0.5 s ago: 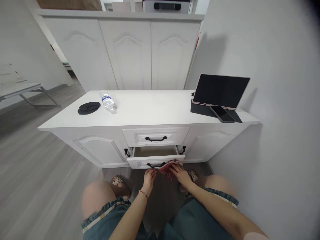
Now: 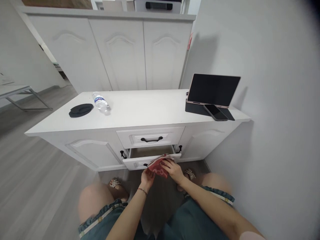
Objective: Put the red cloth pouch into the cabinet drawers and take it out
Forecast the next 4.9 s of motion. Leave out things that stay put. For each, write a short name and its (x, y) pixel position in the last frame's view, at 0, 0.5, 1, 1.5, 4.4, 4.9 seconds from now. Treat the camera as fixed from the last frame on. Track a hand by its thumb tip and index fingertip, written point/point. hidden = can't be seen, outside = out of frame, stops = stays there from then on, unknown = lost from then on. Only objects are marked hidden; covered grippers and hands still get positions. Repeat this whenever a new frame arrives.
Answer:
red patterned cloth: (159, 167) (146, 169) (170, 165) (171, 166) (157, 182) (153, 178)
white drawer with black handle: (152, 162) (152, 161) (152, 162) (153, 161) (151, 150) (151, 150)
left hand: (149, 168)/(149, 167) (148, 169)/(148, 166) (149, 168)/(149, 167) (150, 166)/(150, 168) (155, 185)/(153, 179) unknown
right hand: (166, 169)/(160, 165) (153, 171)/(148, 168) (177, 165)/(172, 161) (179, 167)/(173, 163) (166, 181)/(160, 180) (159, 186)/(154, 182)

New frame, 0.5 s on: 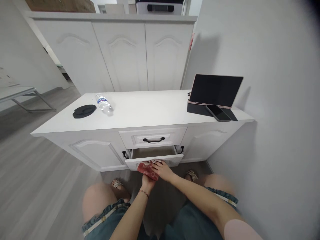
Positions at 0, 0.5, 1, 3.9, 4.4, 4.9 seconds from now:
red patterned cloth: (148, 170) (172, 165) (173, 167) (159, 183) (155, 178) (168, 171)
white drawer with black handle: (154, 162) (154, 162) (155, 162) (153, 150) stops
left hand: (150, 169)/(150, 166) (151, 169)/(151, 168) (152, 166)/(152, 168) (157, 186)/(155, 180) unknown
right hand: (155, 171)/(150, 168) (179, 165)/(174, 162) (181, 168)/(175, 164) (168, 182)/(162, 180) (161, 187)/(156, 182) (172, 174)/(169, 172)

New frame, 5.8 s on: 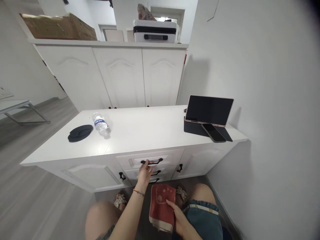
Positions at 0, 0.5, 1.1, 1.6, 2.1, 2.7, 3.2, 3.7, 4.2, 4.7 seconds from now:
red patterned cloth: (162, 208) (167, 208) (206, 174) (179, 153) (158, 174) (146, 182) (137, 182) (137, 161) hidden hidden
white drawer with black handle: (151, 160) (151, 165) (152, 172) (153, 187) (154, 195) (155, 205) (156, 210) stops
left hand: (148, 160)/(148, 162) (149, 165)/(147, 168) (150, 174)/(148, 177) (151, 189)/(149, 192) (153, 198)/(150, 202) (153, 208)/(151, 210) (153, 215)/(151, 220) stops

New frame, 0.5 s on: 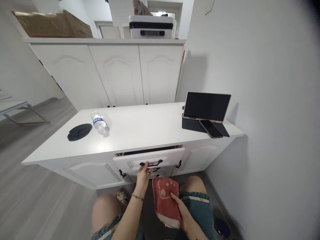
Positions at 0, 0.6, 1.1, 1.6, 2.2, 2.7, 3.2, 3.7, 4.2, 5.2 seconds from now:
red patterned cloth: (166, 201) (203, 168) (177, 149) (157, 170) (146, 178) (137, 178) (137, 157) hidden hidden (140, 176)
white drawer with black handle: (150, 161) (151, 168) (152, 181) (154, 189) (154, 198) (155, 203) (155, 205) (156, 204) (156, 203) (155, 197)
left hand: (148, 161)/(147, 165) (149, 170)/(148, 173) (151, 183)/(149, 186) (152, 192)/(150, 196) (153, 201)/(150, 204) (152, 207)/(151, 212) (153, 208)/(151, 214) (152, 208)/(150, 214) (152, 209)/(151, 213) (152, 204)/(151, 205)
right hand: (168, 194)/(165, 197) (201, 170)/(200, 166) (175, 150)/(170, 147) (164, 176)/(163, 178) (154, 191)/(149, 191) (145, 185)/(138, 188) (141, 166)/(135, 163) unknown

